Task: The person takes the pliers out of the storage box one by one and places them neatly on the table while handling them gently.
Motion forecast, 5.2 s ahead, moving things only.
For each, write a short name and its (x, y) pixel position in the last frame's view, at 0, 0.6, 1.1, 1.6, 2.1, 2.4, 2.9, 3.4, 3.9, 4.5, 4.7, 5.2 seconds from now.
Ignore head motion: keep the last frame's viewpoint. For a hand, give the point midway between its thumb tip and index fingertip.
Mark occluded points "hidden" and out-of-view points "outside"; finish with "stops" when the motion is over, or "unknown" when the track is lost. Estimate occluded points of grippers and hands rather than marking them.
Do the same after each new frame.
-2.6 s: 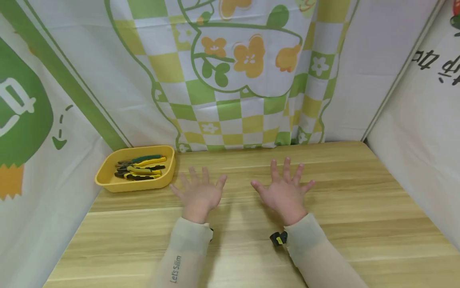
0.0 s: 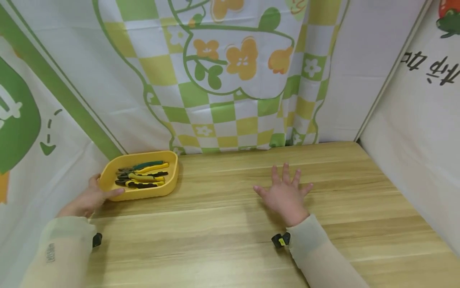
yellow plastic storage box: hidden (147, 175) (165, 177) (185, 181) (204, 190) (203, 190) (206, 191) (219, 195) (230, 197) (240, 201) stops
right hand: (257, 174) (255, 174) (258, 172) (261, 171) (263, 171) (265, 171) (266, 171) (271, 170) (279, 164) (278, 154) (274, 155) (255, 172)

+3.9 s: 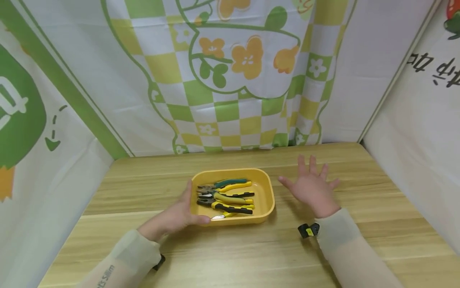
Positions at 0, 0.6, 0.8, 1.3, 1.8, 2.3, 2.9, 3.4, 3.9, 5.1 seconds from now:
yellow plastic storage box: (233, 196) (243, 200) stops
green and yellow pliers: (221, 190) (221, 190) (221, 190) (221, 190) (221, 190) (233, 194) (233, 194) (229, 195) (231, 191) (269, 160)
left hand: (194, 197) (205, 201) stops
right hand: (282, 164) (282, 154) (278, 155) (258, 172) (241, 192) (245, 204) (245, 197) (243, 197) (248, 194) (277, 173)

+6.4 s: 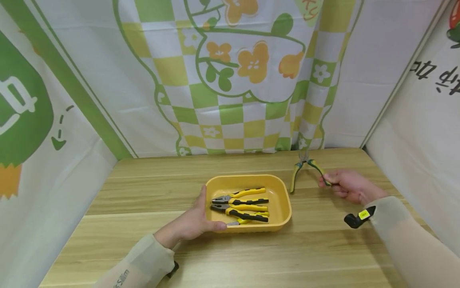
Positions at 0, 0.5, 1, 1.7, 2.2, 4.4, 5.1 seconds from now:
green and yellow pliers: (307, 169) (306, 179) (306, 181) (303, 180) (302, 174) hidden hidden
right hand: (313, 177) (312, 185) (313, 188) (298, 181) (291, 181) unknown

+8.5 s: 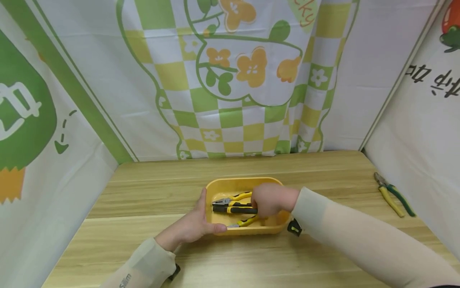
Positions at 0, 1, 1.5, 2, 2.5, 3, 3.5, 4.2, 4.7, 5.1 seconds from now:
yellow and black pliers: (238, 209) (239, 207) (242, 200) (253, 183) (267, 165) (294, 157) (308, 179) (310, 184) (306, 183) (307, 179)
right hand: (255, 212) (253, 196) (259, 193) (266, 184) (277, 181) (300, 177) (317, 195) (321, 200) (299, 190) (300, 192)

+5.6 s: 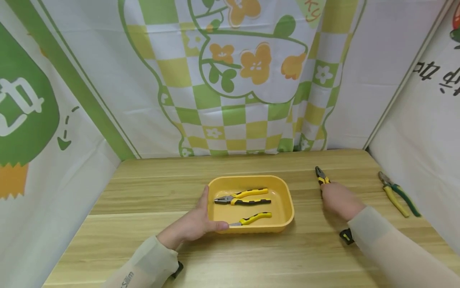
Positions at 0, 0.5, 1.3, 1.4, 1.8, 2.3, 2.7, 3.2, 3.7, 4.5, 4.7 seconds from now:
yellow and black pliers: (323, 178) (355, 179) (370, 181) (370, 181) (370, 181) (372, 184) (374, 186) (377, 189) stops
right hand: (318, 196) (350, 196) (365, 197) (365, 196) (365, 196) (342, 178) (295, 155) (254, 174) (249, 197) (250, 200) (250, 196)

